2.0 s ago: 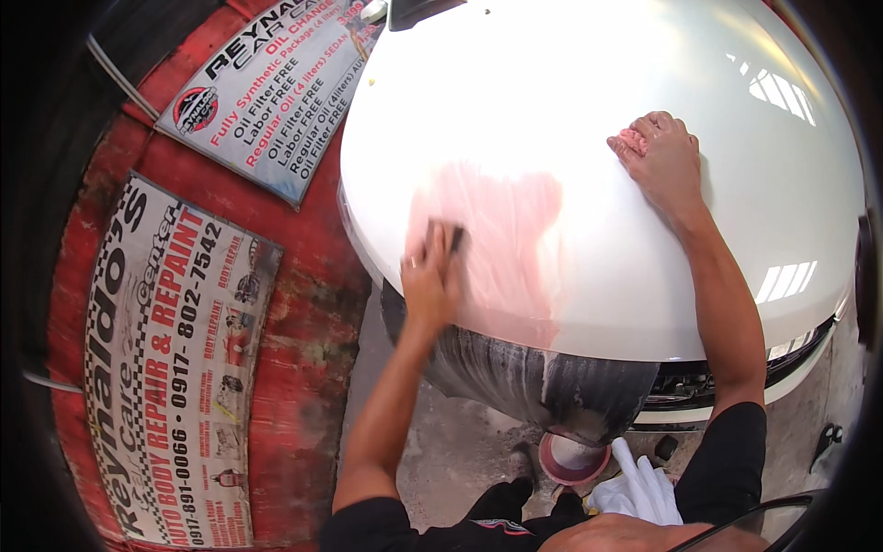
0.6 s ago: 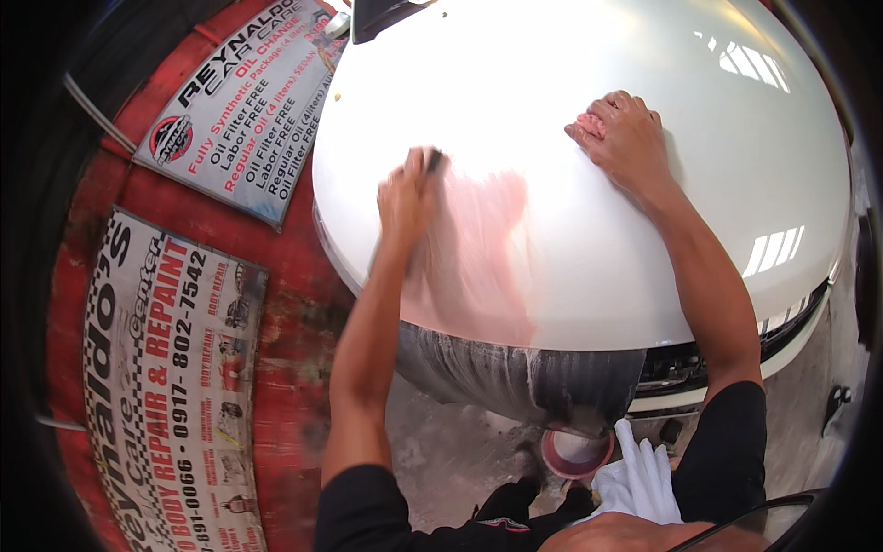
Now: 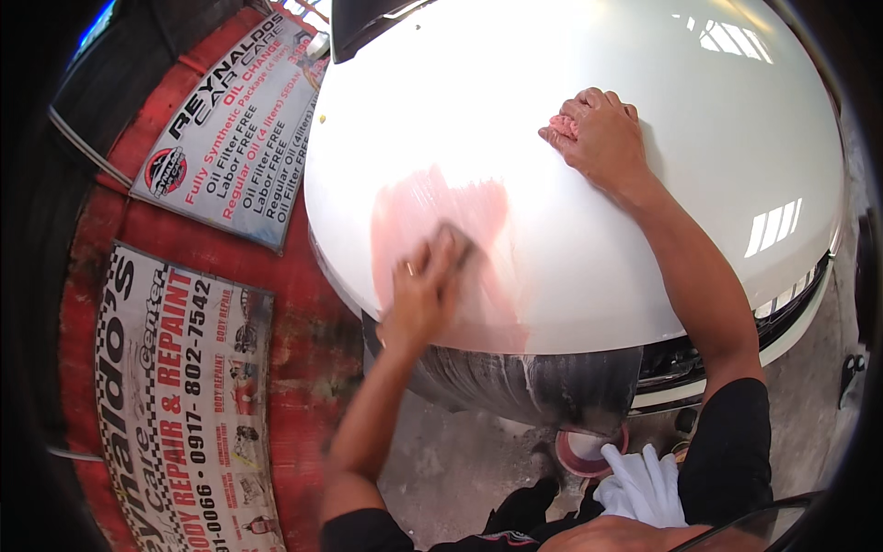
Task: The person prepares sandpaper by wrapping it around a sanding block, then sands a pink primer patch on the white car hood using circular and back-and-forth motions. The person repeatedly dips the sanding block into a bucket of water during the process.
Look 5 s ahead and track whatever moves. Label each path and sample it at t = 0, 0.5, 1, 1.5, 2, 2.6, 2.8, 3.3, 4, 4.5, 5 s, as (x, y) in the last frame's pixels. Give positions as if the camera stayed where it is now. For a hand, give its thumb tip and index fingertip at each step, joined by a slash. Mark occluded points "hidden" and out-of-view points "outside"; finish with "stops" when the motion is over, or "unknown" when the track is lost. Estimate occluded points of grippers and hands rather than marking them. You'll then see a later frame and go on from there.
long sanding block with sandpaper: (439, 273) (391, 213) (461, 301) (434, 273) (411, 199) (479, 322) (422, 238) (372, 278) (373, 293) (411, 256) (373, 307)
small pink sponge: (564, 127) (550, 130) (571, 128) (561, 131) (546, 127) (579, 133) (557, 168) (356, 327) (341, 237) (309, 214) (303, 211)
left hand: (453, 274)/(448, 234) (406, 200)/(401, 177) (458, 282)/(455, 244) (445, 265)/(437, 228) (440, 198)/(434, 162) (499, 295)/(499, 256) (457, 214)/(445, 182) (351, 291)/(395, 274) (333, 226)/(346, 245) (318, 222)/(307, 209) (313, 221)/(300, 208)
right hand: (552, 126)/(567, 114) (528, 136)/(546, 120) (551, 134)/(566, 122) (542, 135)/(559, 120) (529, 134)/(546, 122) (559, 137)/(575, 126) (534, 169)/(559, 157) (341, 315)/(372, 308) (374, 287)/(368, 262) (402, 225)/(404, 197) (376, 278)/(374, 250)

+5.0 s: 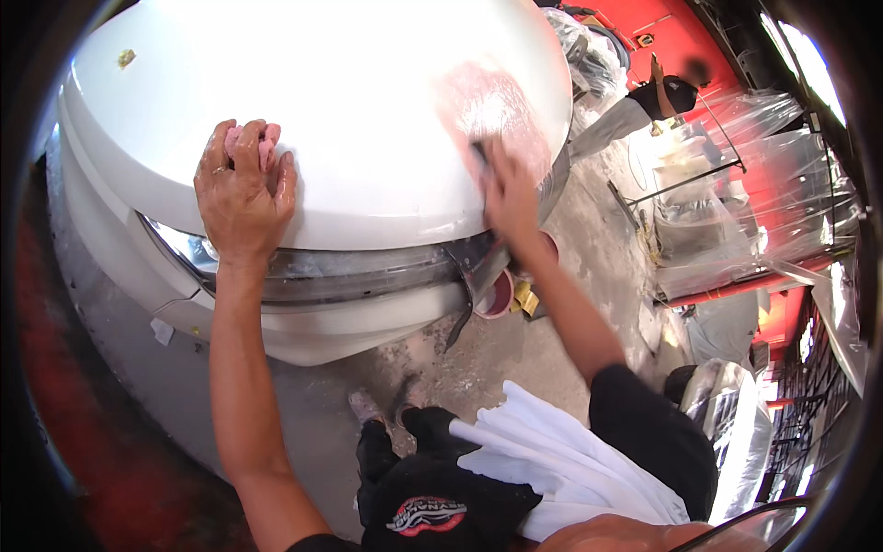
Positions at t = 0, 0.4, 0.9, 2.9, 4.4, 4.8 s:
long sanding block with sandpaper: (497, 196) (497, 226) (522, 156) (485, 190) (495, 202) (506, 212)
small pink sponge: (251, 142) (253, 143) (278, 135) (254, 131) stops
left hand: (285, 156)/(267, 122) (282, 159)/(265, 123) (297, 155)/(280, 119) (295, 139)/(264, 109) (290, 138)/(254, 112) (288, 139)/(249, 112)
right hand: (494, 161)/(496, 128) (494, 194)/(503, 158) (502, 139)/(507, 117) (469, 161)/(459, 127) (476, 172)/(465, 143) (481, 192)/(471, 164)

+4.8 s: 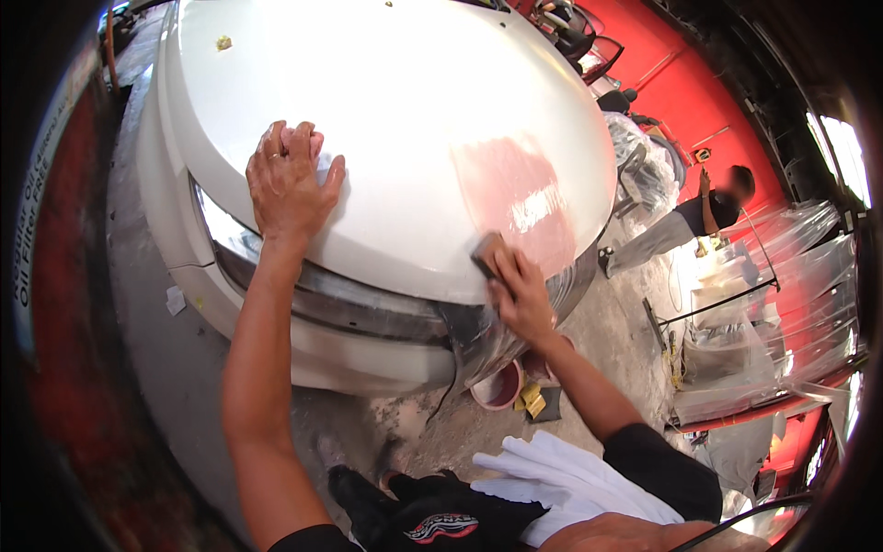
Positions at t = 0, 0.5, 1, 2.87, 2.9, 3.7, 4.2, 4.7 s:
long sanding block with sandpaper: (510, 284) (516, 222) (513, 176) (549, 198) (559, 188) (567, 199) (555, 273) (553, 242)
small pink sponge: (301, 141) (316, 143) (323, 143) (316, 155) (324, 156) (315, 153) (300, 150) (302, 148)
left hand: (330, 161)/(305, 125) (343, 164)/(321, 127) (348, 165)/(328, 130) (339, 168)/(314, 133) (337, 168)/(312, 133) (334, 166)/(311, 135) (325, 163)/(301, 130) (332, 164)/(309, 130)
right hand: (492, 260)/(487, 230) (500, 211)/(496, 179) (501, 174)/(493, 148) (522, 182)/(522, 154) (519, 182)/(519, 154) (542, 193)/(551, 164) (547, 239)/(555, 214) (544, 220)/(546, 193)

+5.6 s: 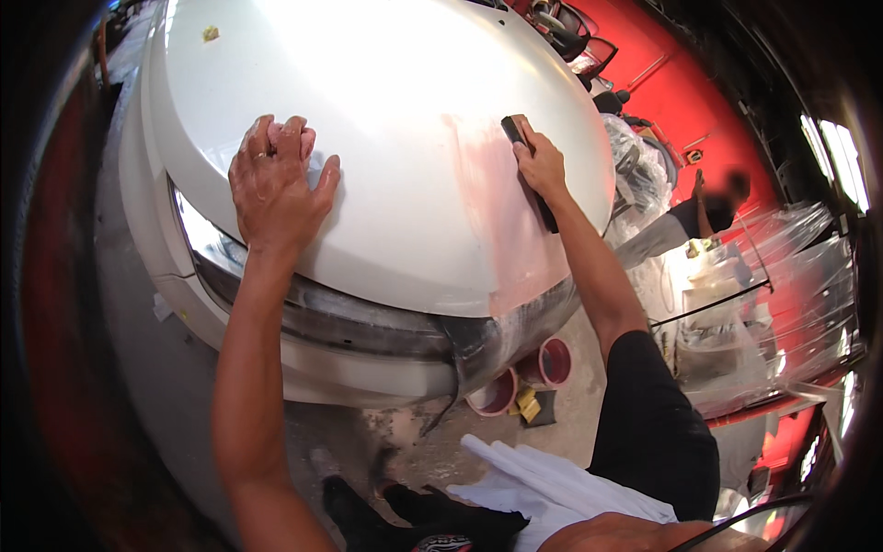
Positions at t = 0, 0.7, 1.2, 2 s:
long sanding block with sandpaper: (534, 174) (520, 170) (490, 189) (509, 214)
small pink sponge: (290, 139) (292, 139) (274, 140) (261, 143)
left hand: (318, 162)/(293, 123) (317, 162)/(295, 123) (309, 160)/(281, 121) (297, 164)/(274, 125)
right hand: (513, 157)/(517, 135) (495, 154)/(497, 126) (478, 168)/(478, 139) (502, 196)/(503, 165)

